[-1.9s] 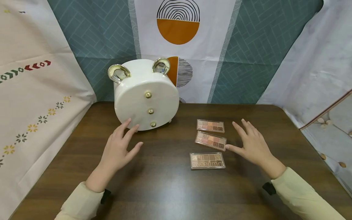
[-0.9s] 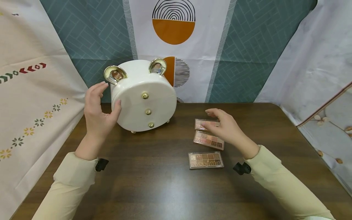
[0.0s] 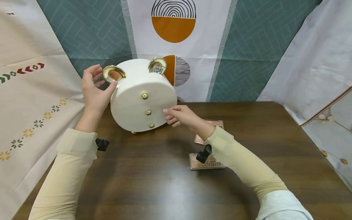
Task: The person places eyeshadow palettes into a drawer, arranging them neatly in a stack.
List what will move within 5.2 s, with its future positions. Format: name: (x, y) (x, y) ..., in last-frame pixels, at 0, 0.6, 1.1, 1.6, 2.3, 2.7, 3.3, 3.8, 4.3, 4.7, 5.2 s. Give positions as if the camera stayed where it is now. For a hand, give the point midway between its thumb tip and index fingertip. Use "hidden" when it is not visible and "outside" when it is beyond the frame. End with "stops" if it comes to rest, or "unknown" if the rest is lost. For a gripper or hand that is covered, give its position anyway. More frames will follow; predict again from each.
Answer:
white drawer with gold knob: (147, 111) (147, 111) (146, 111) (145, 114) (148, 119) (149, 124) (153, 130) stops
right hand: (163, 113) (145, 115) (144, 113) (144, 115) (147, 125) (149, 133) (153, 144) (153, 145) (155, 145) (174, 151) (199, 157)

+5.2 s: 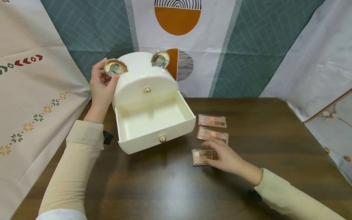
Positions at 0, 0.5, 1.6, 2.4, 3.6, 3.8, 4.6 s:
brown-toned eyeshadow palette: (208, 157) (208, 157) (213, 156) (212, 153) (219, 138) (220, 129) (193, 105)
right hand: (202, 153) (214, 155) (220, 157) (222, 146) (232, 130) (234, 121) (209, 96)

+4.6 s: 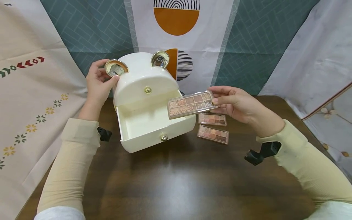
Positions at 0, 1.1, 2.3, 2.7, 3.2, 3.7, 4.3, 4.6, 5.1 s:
brown-toned eyeshadow palette: (192, 104) (147, 114) (154, 121) stops
right hand: (208, 95) (159, 103) (160, 109) (158, 108) (163, 103) (199, 110) (225, 132) (223, 136) (224, 136)

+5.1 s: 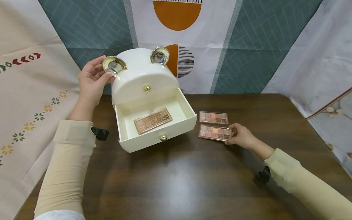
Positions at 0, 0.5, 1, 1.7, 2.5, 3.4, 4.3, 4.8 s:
pink-toned eyeshadow palette: (215, 133) (214, 133) (217, 132) (226, 106) (185, 96) (149, 112) (150, 118) (151, 120)
right hand: (225, 136) (227, 132) (230, 127) (243, 103) (202, 88) (161, 101) (160, 108) (159, 110)

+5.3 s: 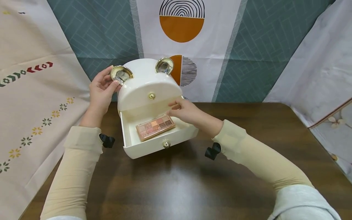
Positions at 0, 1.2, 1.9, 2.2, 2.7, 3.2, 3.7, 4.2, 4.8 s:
pink-toned eyeshadow palette: (214, 125) (214, 125) (216, 125) (217, 125) (216, 125) (218, 124) (219, 111) (207, 103) (169, 109)
right hand: (167, 108) (220, 123) (224, 126) (226, 124) (228, 124) (231, 122) (233, 109) (222, 99) (184, 101)

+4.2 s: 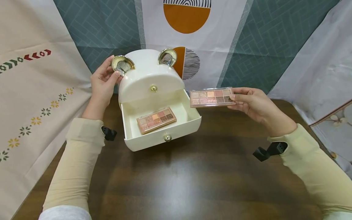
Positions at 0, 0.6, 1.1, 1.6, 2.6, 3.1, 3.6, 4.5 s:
pink-toned eyeshadow palette: (212, 97) (173, 102) (159, 110) (152, 115) (156, 117) stops
right hand: (227, 94) (187, 95) (171, 101) (164, 105) (168, 101) (175, 121) (172, 147) (164, 142)

